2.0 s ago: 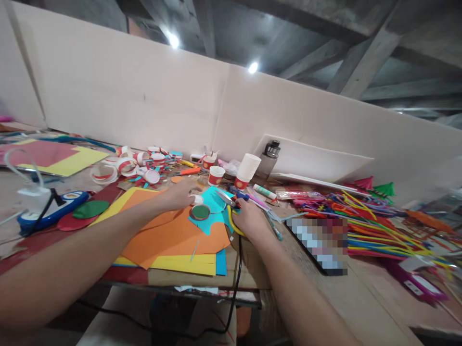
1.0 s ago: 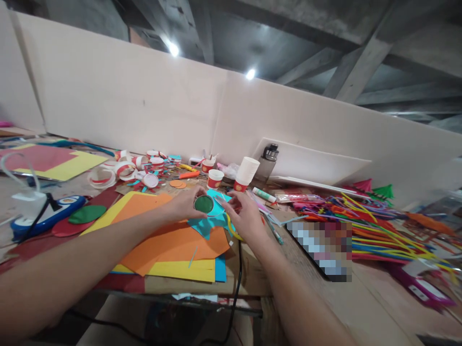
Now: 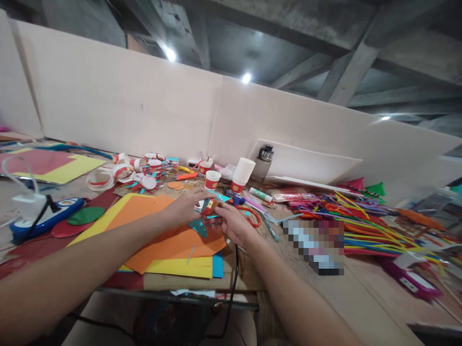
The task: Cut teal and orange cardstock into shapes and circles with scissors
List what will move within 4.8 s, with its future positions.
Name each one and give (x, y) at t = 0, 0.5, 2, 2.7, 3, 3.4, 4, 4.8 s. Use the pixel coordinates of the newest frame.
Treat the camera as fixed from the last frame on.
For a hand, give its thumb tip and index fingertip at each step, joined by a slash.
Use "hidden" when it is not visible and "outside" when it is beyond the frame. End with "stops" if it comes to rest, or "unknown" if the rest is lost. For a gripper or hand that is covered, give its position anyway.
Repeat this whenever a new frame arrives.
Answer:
yellow and red handled scissors: (247, 214) (247, 214) (218, 208) (216, 210) stops
paper cup base with teal lining: (206, 206) (201, 192) (189, 178) (191, 182) stops
orange and green cardstock circle: (212, 207) (207, 227) stops
left hand: (203, 213)/(220, 199) (204, 201)/(209, 183) (192, 180)/(197, 172) (194, 184)/(199, 173) stops
right hand: (213, 209)/(208, 203) (217, 214)/(211, 210) (213, 216)/(211, 219) (211, 217)/(209, 222) (211, 217)/(210, 224) stops

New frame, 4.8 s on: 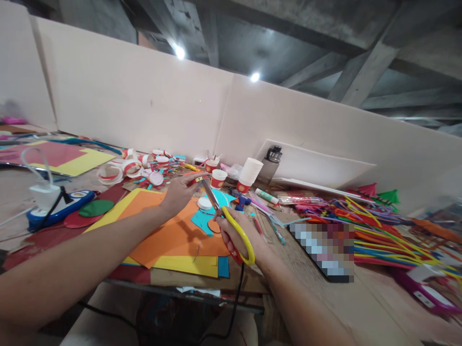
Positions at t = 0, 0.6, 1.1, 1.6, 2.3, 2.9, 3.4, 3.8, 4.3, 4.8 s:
left hand: (199, 182)/(207, 172) (200, 182)/(207, 172) (201, 182)/(207, 172) (200, 182)/(204, 174) (198, 184)/(206, 177) (198, 185)/(207, 179) (201, 183)/(202, 179) (203, 181)/(203, 180) (201, 180)/(201, 181) (199, 179)/(200, 182)
right hand: (217, 220)/(218, 225) (218, 219)/(217, 225) (217, 219)/(218, 226) (215, 220)/(218, 227) (214, 222)/(216, 229) (214, 223)/(215, 229) (218, 221)/(218, 224) (228, 216)/(223, 207) stops

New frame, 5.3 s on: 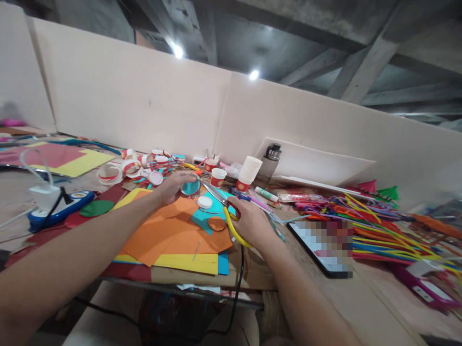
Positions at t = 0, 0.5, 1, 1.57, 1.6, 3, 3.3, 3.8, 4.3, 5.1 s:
paper cup base with teal lining: (190, 185) (188, 187) (187, 187) (191, 185) (191, 185) (197, 189) (197, 189) (195, 189) (196, 189) (198, 192)
left hand: (198, 180)/(197, 183) (197, 182)/(198, 185) (198, 183)/(195, 187) (200, 182)/(199, 183) (200, 181)/(199, 183) (205, 183)/(206, 186) (205, 184)/(207, 187) (203, 182)/(206, 186) (202, 182)/(204, 187) (205, 189)/(202, 186)

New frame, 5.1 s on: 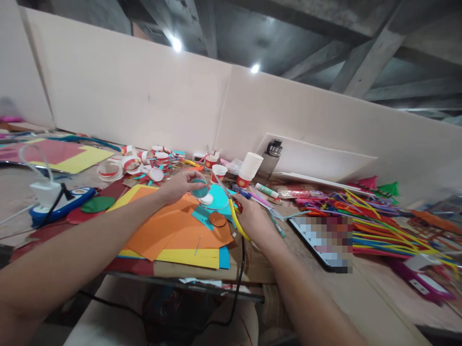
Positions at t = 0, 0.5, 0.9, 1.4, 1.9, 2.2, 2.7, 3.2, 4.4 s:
yellow and red handled scissors: (230, 197) (234, 190) (238, 190) (235, 192) (232, 196) (229, 197) (232, 199) (227, 206) (224, 207)
paper cup base with teal lining: (199, 188) (211, 190) (218, 195) (219, 204) (212, 190) (202, 178) stops
left hand: (207, 185)/(203, 182) (215, 183)/(213, 182) (219, 196)/(218, 188) (223, 203)/(219, 203) (215, 190)/(215, 189) (205, 177)/(207, 174) (202, 172)/(203, 170) (199, 173)/(205, 164) (200, 179)/(208, 167)
right hand: (235, 210)/(228, 201) (223, 198)/(227, 187) (225, 197)/(231, 185) (228, 202)/(231, 186) (226, 204)/(228, 196) (230, 211)/(227, 200) (231, 208)/(229, 199) (223, 213)/(221, 218) (219, 215)/(221, 224)

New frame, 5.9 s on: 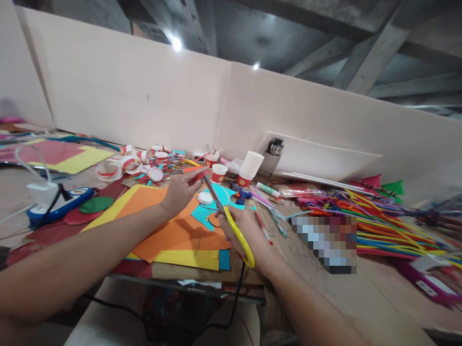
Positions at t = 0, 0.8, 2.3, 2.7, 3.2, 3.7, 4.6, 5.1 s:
yellow and red handled scissors: (223, 209) (222, 209) (226, 206) (226, 206) (226, 206) (231, 199) stops
paper cup base with teal lining: (201, 175) (203, 175) (201, 174) (201, 175) (201, 175) (201, 179) (200, 185) (199, 185)
left hand: (203, 178)/(209, 168) (200, 177)/(208, 168) (203, 178)/(209, 167) (204, 178)/(209, 166) (204, 176)/(209, 168) (203, 175)/(203, 172) (204, 180)/(206, 184) (205, 179)/(206, 183)
right hand: (219, 217)/(217, 224) (217, 216)/(222, 225) (221, 214)/(218, 221) (221, 213)/(218, 221) (219, 214)/(220, 222) (232, 209)/(227, 203) (235, 209)/(231, 198) (236, 209)/(232, 197)

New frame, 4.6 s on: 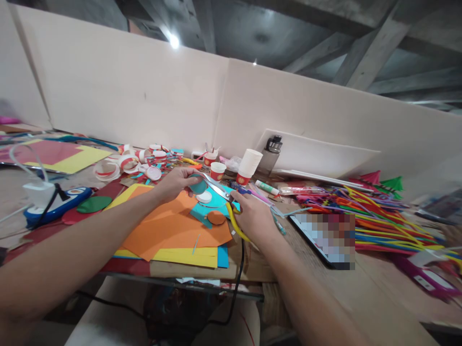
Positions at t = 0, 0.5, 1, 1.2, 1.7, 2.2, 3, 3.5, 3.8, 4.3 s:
right hand: (233, 207)/(230, 196) (234, 206)/(230, 195) (236, 209)/(230, 199) (237, 210)/(229, 199) (236, 212)/(229, 203) (234, 210)/(230, 199) (236, 212)/(230, 201) (236, 213)/(228, 204) (237, 215)/(229, 206) (231, 207)/(227, 200)

